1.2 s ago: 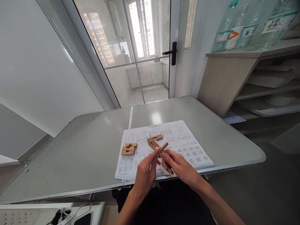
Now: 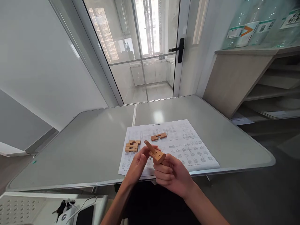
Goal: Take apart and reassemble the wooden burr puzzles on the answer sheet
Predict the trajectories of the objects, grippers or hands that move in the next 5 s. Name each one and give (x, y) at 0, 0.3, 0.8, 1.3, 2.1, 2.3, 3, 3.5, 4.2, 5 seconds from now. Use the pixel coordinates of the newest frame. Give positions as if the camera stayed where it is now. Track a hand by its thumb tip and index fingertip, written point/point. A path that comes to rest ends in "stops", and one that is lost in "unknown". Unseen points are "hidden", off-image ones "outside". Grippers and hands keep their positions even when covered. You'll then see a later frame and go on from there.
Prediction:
wooden puzzle slat with central slot: (150, 148) (145, 151) (148, 152) (146, 153) (146, 155) (145, 157) (147, 160) (147, 161) (149, 173) (148, 169)
notched wooden puzzle slat: (157, 154) (149, 153) (152, 153) (149, 154) hidden hidden hidden hidden hidden hidden
wooden puzzle slat with side opening: (158, 136) (158, 136) (158, 138) (157, 144) (148, 158) (145, 160) (147, 164) (148, 164) (148, 168) (145, 173)
left hand: (144, 154)/(156, 148) (142, 148)/(148, 150) (146, 149)/(150, 153) (143, 149)/(148, 152) (142, 150)/(148, 155) (142, 152)/(148, 159) (142, 151)/(149, 147) (140, 152)/(148, 148) (146, 153)/(149, 162) (143, 153)/(150, 160)
right hand: (161, 157)/(163, 164) (154, 153)/(152, 164) (161, 139)/(158, 135) (165, 143)/(159, 145) (155, 152)/(151, 155) (153, 153)/(150, 156) (155, 156)/(152, 161) (155, 159)/(152, 164) (155, 161)/(153, 167) (152, 164)/(149, 171)

